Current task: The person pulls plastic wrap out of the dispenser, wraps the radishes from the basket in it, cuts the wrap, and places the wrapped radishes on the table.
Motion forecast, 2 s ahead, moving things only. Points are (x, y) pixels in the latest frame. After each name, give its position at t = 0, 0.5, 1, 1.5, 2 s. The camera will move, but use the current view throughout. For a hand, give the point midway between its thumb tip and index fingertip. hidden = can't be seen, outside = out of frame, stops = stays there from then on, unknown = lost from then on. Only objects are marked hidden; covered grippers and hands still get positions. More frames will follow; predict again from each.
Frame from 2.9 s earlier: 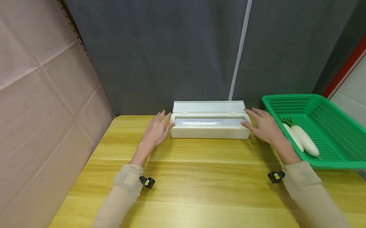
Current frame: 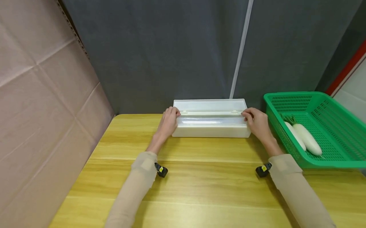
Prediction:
clear plastic wrap sheet: (211, 118) (211, 115) (211, 112) (211, 109) (211, 105)
left hand: (178, 114) (177, 109) (175, 103) (174, 97) (172, 90)
right hand: (244, 113) (245, 107) (248, 100) (251, 91) (253, 82)

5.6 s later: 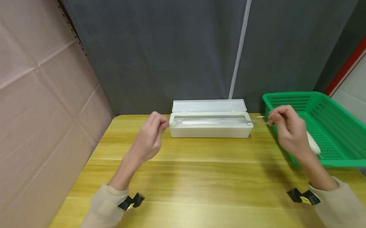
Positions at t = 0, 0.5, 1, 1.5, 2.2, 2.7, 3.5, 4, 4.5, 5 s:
clear plastic wrap sheet: (215, 121) (215, 135) (216, 146) (214, 150) (213, 152) stops
left hand: (166, 127) (169, 152) (178, 169) (177, 177) (178, 181) (179, 175) (179, 175) (178, 174) stops
right hand: (274, 115) (271, 138) (267, 151) (260, 167) (250, 180) (248, 176) (248, 176) (248, 166) (254, 149) (258, 138)

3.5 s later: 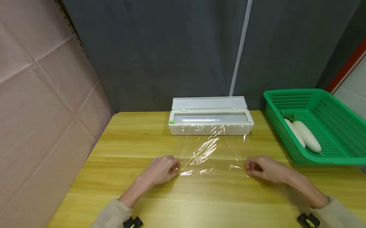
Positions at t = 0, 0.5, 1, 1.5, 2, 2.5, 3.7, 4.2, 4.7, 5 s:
white radish with green leaves: (307, 136) (307, 136) (307, 136) (307, 136) (307, 136) (307, 136) (307, 136) (307, 131) (307, 126) (307, 123)
right hand: (248, 174) (248, 164) (254, 147) (259, 136) (269, 125) (286, 117) (311, 124) unknown

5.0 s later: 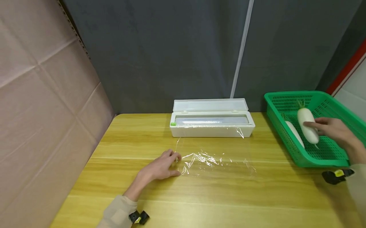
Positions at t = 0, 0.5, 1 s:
white radish with green leaves: (308, 125) (304, 119) (297, 111)
right hand: (315, 123) (311, 116) (301, 109)

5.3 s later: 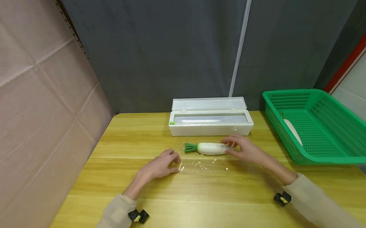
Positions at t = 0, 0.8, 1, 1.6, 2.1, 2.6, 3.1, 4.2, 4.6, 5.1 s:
clear plastic wrap sheet: (213, 155) (212, 154) (212, 153) (213, 152) (213, 148) (213, 145) (213, 142) (212, 139) stops
white radish with green leaves: (212, 149) (212, 148) (212, 148) (212, 148) (212, 148) (212, 148) (212, 147) (212, 142) (212, 141) (209, 145)
left hand: (179, 168) (177, 173) (176, 172) (176, 166) (177, 160) (177, 152) (177, 141) (177, 139) stops
right hand: (224, 148) (243, 168) (248, 173) (252, 171) (254, 160) (254, 148) (251, 140) (245, 143) (246, 143) (246, 140)

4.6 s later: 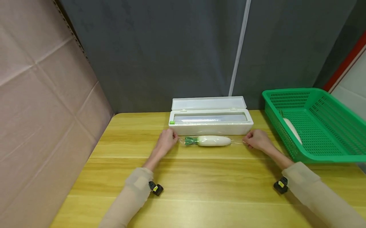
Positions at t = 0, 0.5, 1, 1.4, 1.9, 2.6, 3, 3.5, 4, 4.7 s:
left hand: (177, 139) (178, 137) (177, 136) (174, 134) (173, 127) (178, 121) stops
right hand: (246, 143) (246, 140) (249, 134) (246, 126) (232, 121) (207, 121) (193, 122) (177, 122) (170, 123) (173, 123)

